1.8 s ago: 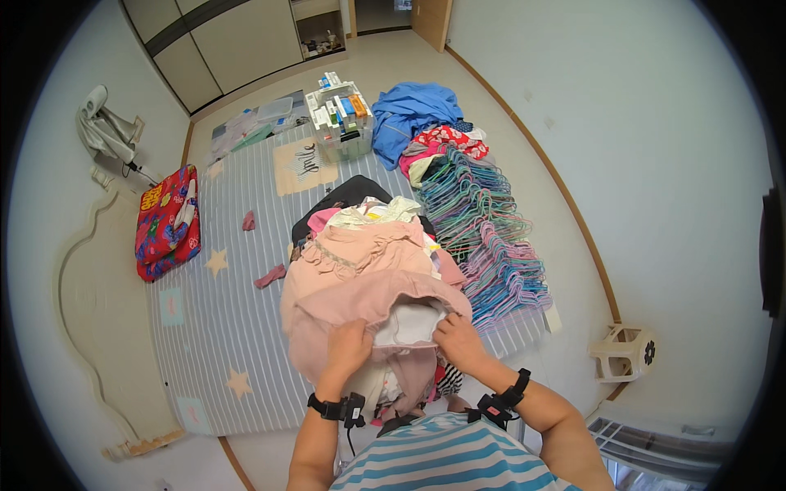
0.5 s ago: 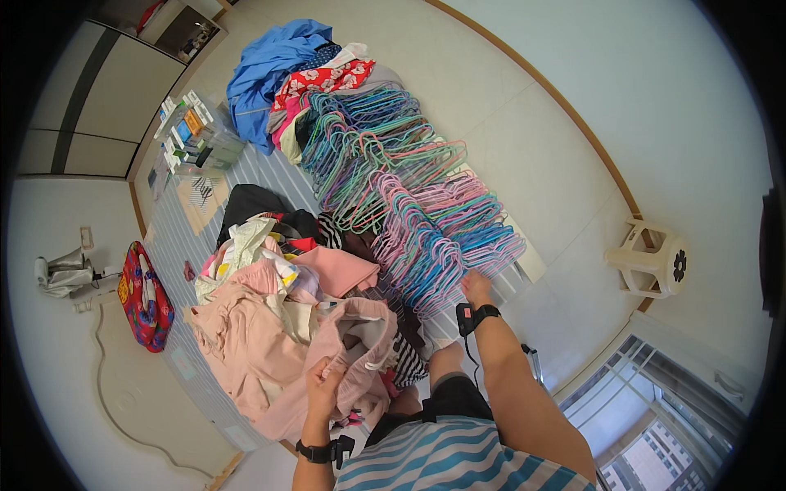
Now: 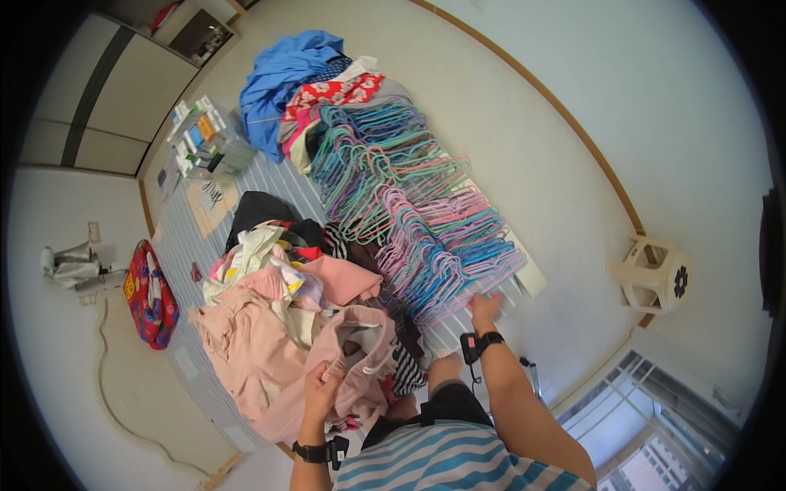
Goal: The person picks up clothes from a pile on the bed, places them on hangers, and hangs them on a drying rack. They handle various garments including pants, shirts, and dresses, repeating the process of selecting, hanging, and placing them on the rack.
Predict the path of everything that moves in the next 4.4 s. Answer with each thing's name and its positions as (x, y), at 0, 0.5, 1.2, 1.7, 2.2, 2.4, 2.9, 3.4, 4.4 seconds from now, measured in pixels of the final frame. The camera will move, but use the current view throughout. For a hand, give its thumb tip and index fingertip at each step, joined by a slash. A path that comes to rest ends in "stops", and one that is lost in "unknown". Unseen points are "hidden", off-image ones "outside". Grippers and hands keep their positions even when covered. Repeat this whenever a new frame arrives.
dusty pink drawstring pants: (344, 366) (331, 392) (288, 455) (276, 483) outside outside outside outside outside
pink hanger: (473, 292) (459, 309) (407, 446) outside outside outside (286, 485) (250, 478) (235, 489)
left hand: (338, 373)/(338, 379) (319, 399)/(318, 397) (258, 456)/(256, 456) (257, 483)/(254, 482) outside outside outside/(279, 486) outside/(255, 485) outside
right hand: (476, 292)/(478, 290) (452, 331)/(450, 319) (441, 452)/(423, 445) outside outside outside outside/(274, 490) (283, 483)/(263, 482) (273, 481)/(240, 475)

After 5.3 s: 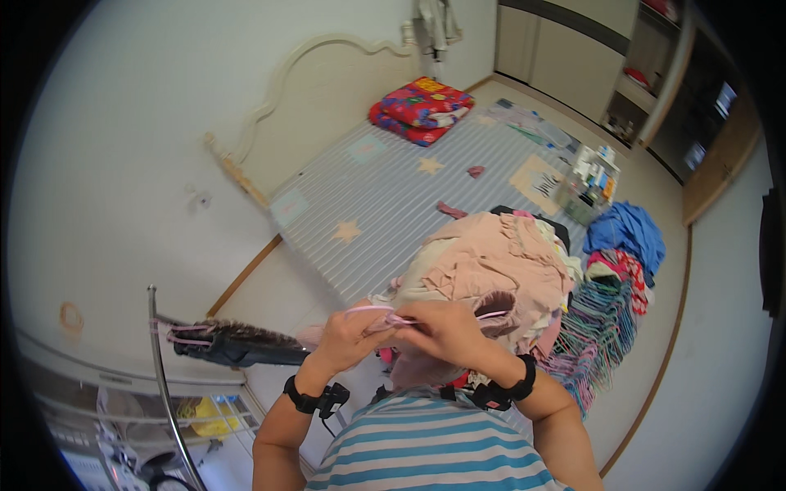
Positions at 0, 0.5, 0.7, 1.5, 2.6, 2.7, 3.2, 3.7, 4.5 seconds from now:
dusty pink drawstring pants: (418, 350) (365, 352) (364, 360) (277, 376) (261, 359) (258, 361) (255, 363) (255, 363) hidden
pink hanger: (411, 319) (365, 324) (324, 345) (218, 356) (214, 346) (211, 346) (206, 354) (206, 354) hidden
left hand: (392, 332)/(389, 313) (320, 367)/(309, 358) (314, 375)/(301, 361) (208, 387)/(188, 384) (195, 387)/(184, 382) (206, 382)/(194, 376) (273, 352)/(269, 342) (396, 355)/(400, 349) (470, 298)/(474, 286)
right hand: (404, 335)/(403, 308) (363, 338)/(356, 326) (320, 361)/(317, 349) (246, 364)/(247, 359) (238, 348)/(244, 342) (237, 350)/(241, 342) (286, 343)/(282, 331) (422, 349)/(423, 341) (514, 319)/(515, 315)

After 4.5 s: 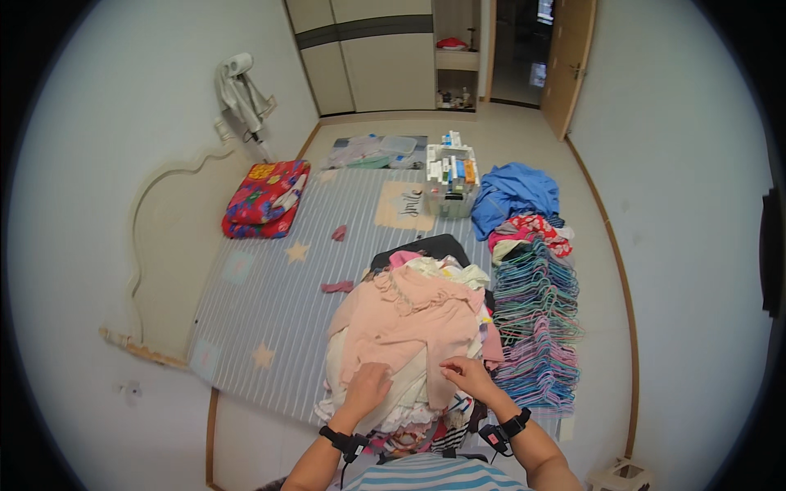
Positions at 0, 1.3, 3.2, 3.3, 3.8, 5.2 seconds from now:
peach ruffled shirt: (411, 319) (386, 346) (488, 388) (488, 388) (490, 390) (447, 434)
turquoise hanger: hidden hidden (529, 410) (527, 409) (529, 412) (497, 390)
left hand: (391, 380)/(388, 367) (394, 341)/(403, 320) (497, 389)/(498, 386) (497, 390)/(498, 387) (499, 392)/(500, 388) (450, 440)/(454, 430)
right hand: (443, 371)/(443, 365) (411, 366)/(407, 359) (527, 406)/(525, 409) (528, 405)/(524, 408) (529, 414)/(535, 415) (489, 439)/(494, 412)

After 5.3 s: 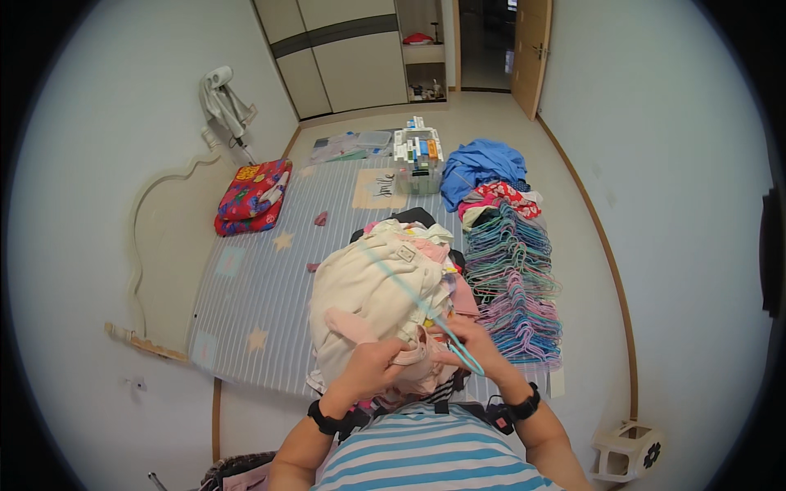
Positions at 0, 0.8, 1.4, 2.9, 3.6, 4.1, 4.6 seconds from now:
peach ruffled shirt: (405, 362) (320, 390) (274, 404) (291, 477) (273, 465) (284, 470) (283, 486)
turquoise hanger: (432, 313) (326, 362) (277, 373) (298, 428) (282, 432) (252, 448) (251, 463)
left hand: (404, 360)/(407, 349) (295, 382)/(294, 369) (262, 417)/(263, 411) (267, 479)/(265, 475) (275, 471)/(253, 463) (271, 474)/(266, 471) outside
right hand: (435, 360)/(434, 333) (327, 376)/(339, 367) (280, 386)/(287, 377) (301, 419)/(299, 416) (282, 442)/(288, 444) (278, 450)/(258, 441) (306, 467)/(296, 464)

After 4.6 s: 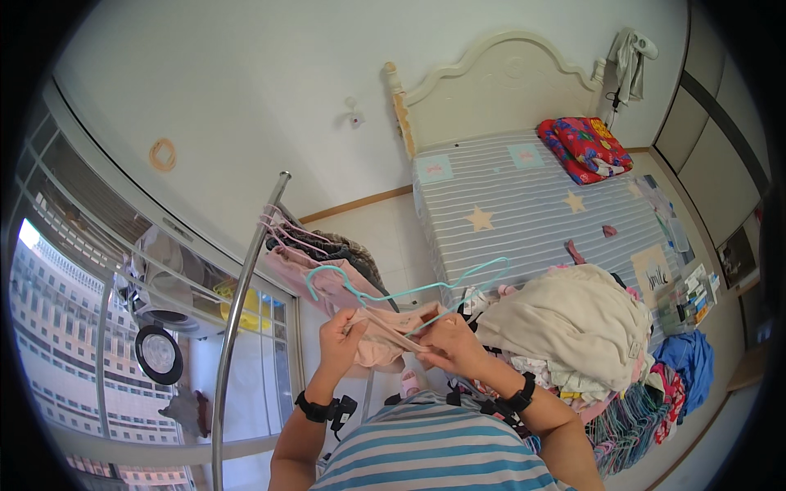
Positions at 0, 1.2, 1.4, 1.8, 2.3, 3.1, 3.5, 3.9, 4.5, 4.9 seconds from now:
peach ruffled shirt: (387, 338) (418, 336) (419, 337) (404, 349) (399, 334) (407, 328) (410, 320) (387, 329) (348, 337) (308, 336)
turquoise hanger: (399, 295) (387, 318) (386, 322) (411, 320) (413, 312) (437, 289) (428, 290) (367, 305) (305, 309) (268, 309)
left hand: (362, 319)/(361, 313) (369, 329)/(364, 330) (373, 331)/(365, 332) (405, 335)/(404, 325) (359, 330)/(360, 323) (351, 341)/(351, 337) (352, 335)/(340, 315) (348, 334)/(346, 328) (301, 323)/(296, 311) (306, 324)/(301, 310)
right hand: (426, 357)/(427, 346) (483, 322)/(487, 302) (481, 321)/(483, 304) (412, 332)/(410, 313) (418, 314)/(420, 313) (441, 286)/(444, 285) (428, 292)/(434, 290) (422, 298)/(428, 286) (375, 322)/(380, 321) (333, 329)/(339, 331)

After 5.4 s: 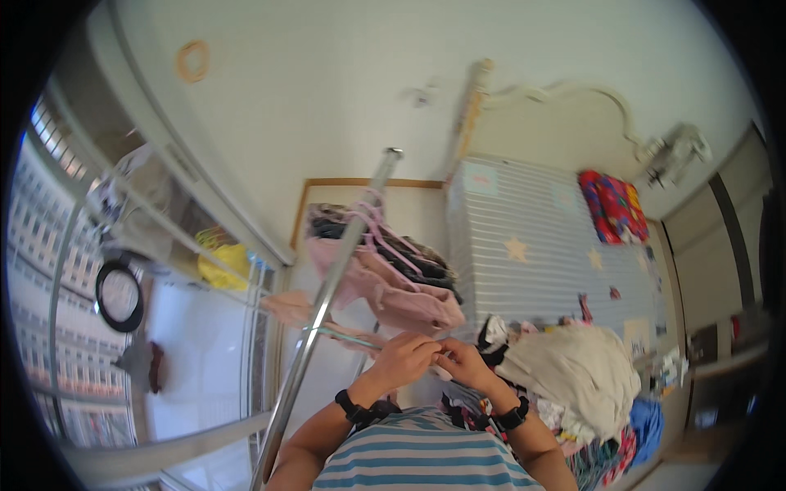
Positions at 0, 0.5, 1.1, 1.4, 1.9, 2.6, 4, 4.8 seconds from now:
cream fleece pants: (575, 372) (575, 372) (575, 372) (575, 372) (581, 381) (563, 411) (532, 445) (542, 450)
left hand: (430, 358)/(439, 347) (510, 386)/(517, 386) (560, 413)/(561, 413) (571, 400)/(580, 395) (560, 404)/(563, 402) (583, 406)/(600, 408) (550, 472)/(558, 469) (561, 477)/(569, 471)
right hand: (433, 359)/(433, 349) (515, 395)/(512, 389) (569, 432)/(566, 430) (585, 435)/(581, 435) (600, 427)/(597, 427) (585, 445)/(591, 429) outside outside

